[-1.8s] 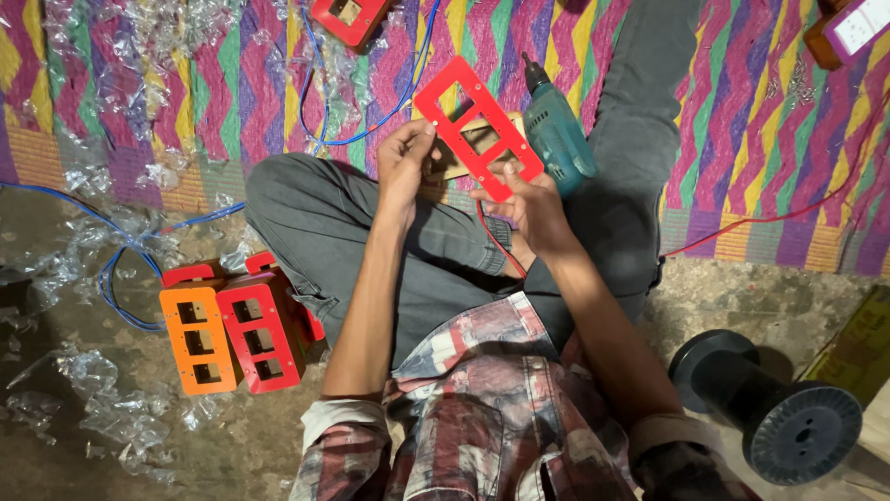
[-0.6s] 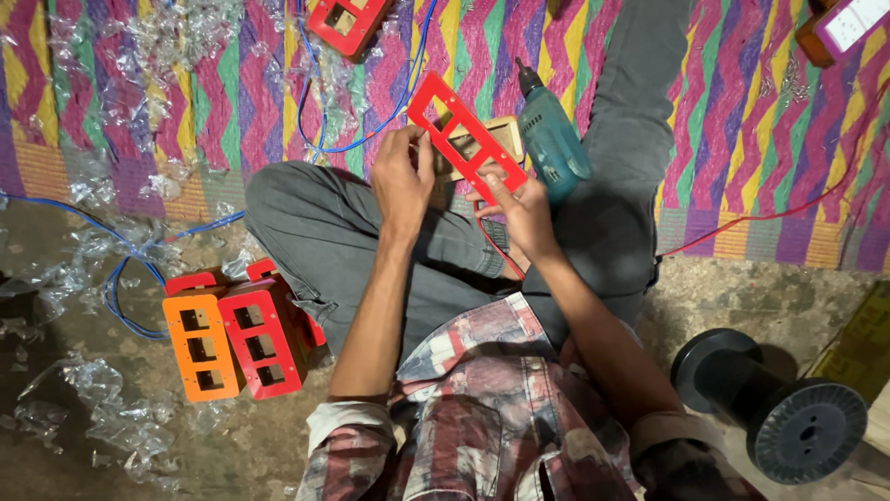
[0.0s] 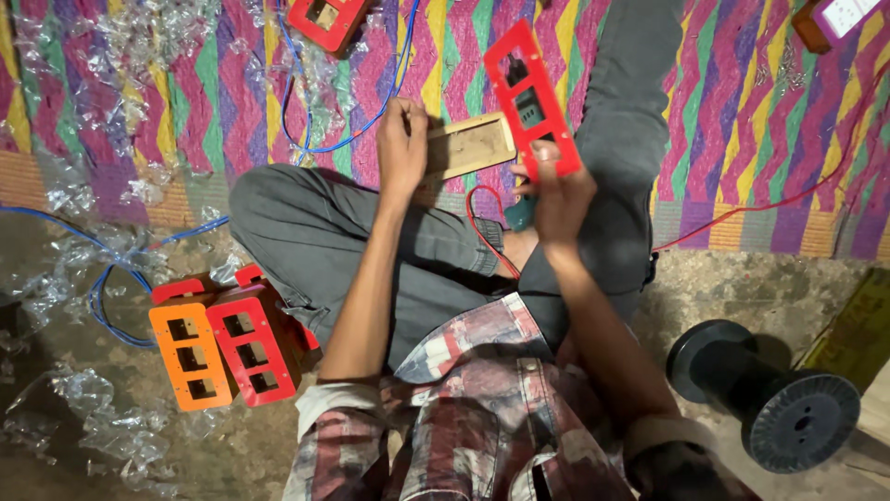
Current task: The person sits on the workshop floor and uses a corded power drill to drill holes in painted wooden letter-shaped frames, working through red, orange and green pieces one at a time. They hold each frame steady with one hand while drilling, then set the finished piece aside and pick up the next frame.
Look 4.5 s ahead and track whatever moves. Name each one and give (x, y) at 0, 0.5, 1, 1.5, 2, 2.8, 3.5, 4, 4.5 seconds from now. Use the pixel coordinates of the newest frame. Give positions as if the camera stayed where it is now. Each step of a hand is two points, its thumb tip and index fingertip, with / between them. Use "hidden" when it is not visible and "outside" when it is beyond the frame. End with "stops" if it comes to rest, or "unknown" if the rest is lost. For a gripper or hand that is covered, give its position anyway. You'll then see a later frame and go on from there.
red three-slot faceplate: (531, 102) (557, 145) (568, 127) (463, 169) (441, 144) (441, 144) (481, 147) (826, 69) hidden
wooden box base with orange sides: (466, 145) (466, 147) (438, 115) (443, 143) (440, 148) (443, 146) (512, 150) (810, 53) hidden
left hand: (418, 101)/(417, 108) (430, 182)/(421, 135) (403, 113)/(398, 124) (393, 151)/(379, 110) (388, 134)/(384, 127) (402, 123)/(384, 117) (316, 141)/(335, 146) (314, 156)/(321, 168) (340, 159)/(336, 166)
right hand: (546, 151)/(535, 143) (577, 185)/(567, 176) (586, 177)/(573, 168) (524, 197)/(506, 166) (490, 186)/(462, 131) (467, 166)/(484, 108) (491, 193)/(527, 132) (776, 81)/(812, 95) unknown

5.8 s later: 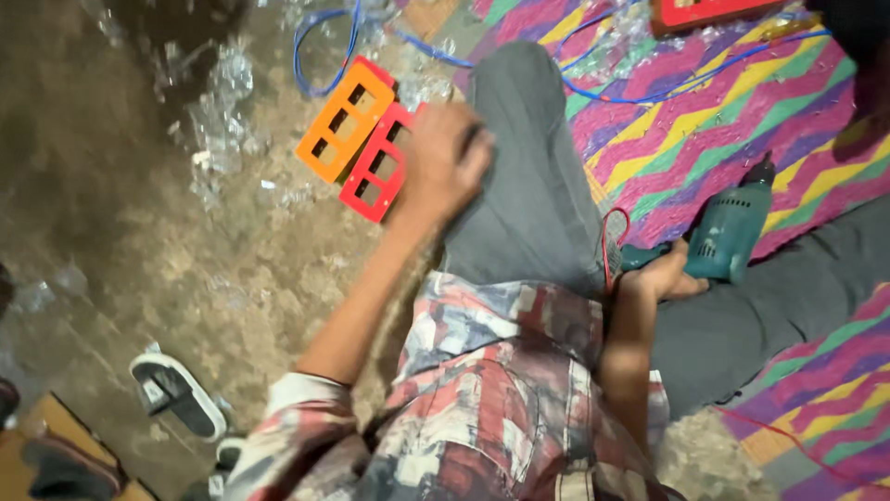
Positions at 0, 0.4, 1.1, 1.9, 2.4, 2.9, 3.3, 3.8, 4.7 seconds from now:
teal corded power drill: (726, 230) (708, 228) (718, 210) (697, 360) (703, 321) (702, 322) (707, 317) (746, 311) (769, 279)
red three-slot wooden frame box: (382, 164) (390, 149) (496, 171) (641, 202) (644, 211) (645, 216) (644, 214) (641, 214) (633, 216)
left hand: (483, 143)/(469, 121) (393, 197)/(344, 156) (545, 98)/(535, 17) (608, 211)/(647, 170) (642, 205)/(651, 190) (644, 215)/(652, 198) (645, 198)/(649, 184) (627, 199)/(643, 181) (619, 230)/(653, 201)
right hand: (677, 234)/(706, 258) (653, 231)/(702, 237) (664, 189)/(669, 191) (637, 396)/(651, 372) (667, 379)/(667, 354) (670, 378)/(668, 354) (689, 372)/(701, 369) (741, 376)/(726, 361) (755, 341)/(745, 318)

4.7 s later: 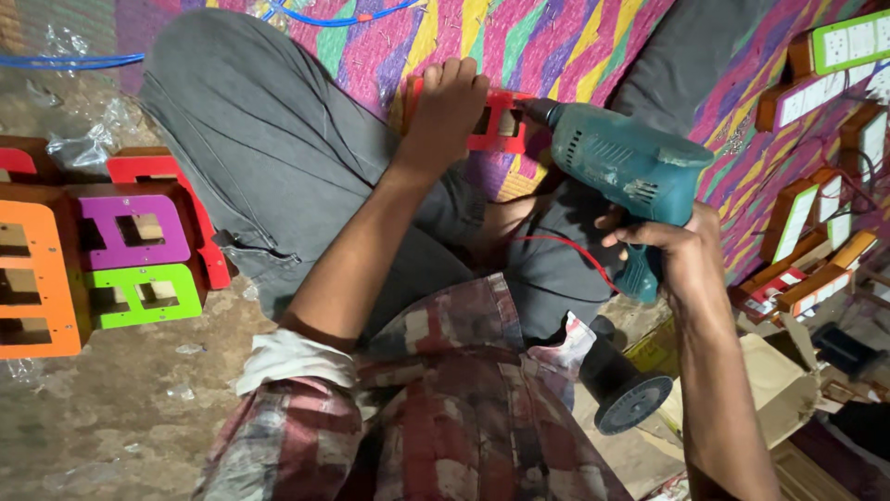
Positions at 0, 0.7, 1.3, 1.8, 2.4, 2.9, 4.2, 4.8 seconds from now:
teal corded power drill: (626, 163) (626, 158) (623, 159) (624, 126) (624, 131) (622, 128) (622, 159) (612, 208)
red three-slot wooden frame box: (470, 118) (471, 116) (470, 117) (471, 116) (468, 102) (461, 84) (472, 93) (467, 112)
left hand: (461, 132)/(481, 89) (464, 130)/(483, 91) (468, 119)/(483, 90) (465, 121)/(482, 92) (485, 105)/(494, 93) (479, 147)/(484, 133) (460, 138)/(465, 54) (445, 134)/(467, 72)
right hand: (634, 236)/(616, 209) (640, 232)/(621, 205) (640, 233)/(619, 208) (660, 195)/(650, 198) (641, 187)/(631, 186) (633, 184)/(625, 181) (627, 215)/(610, 202) (624, 279)/(604, 251)

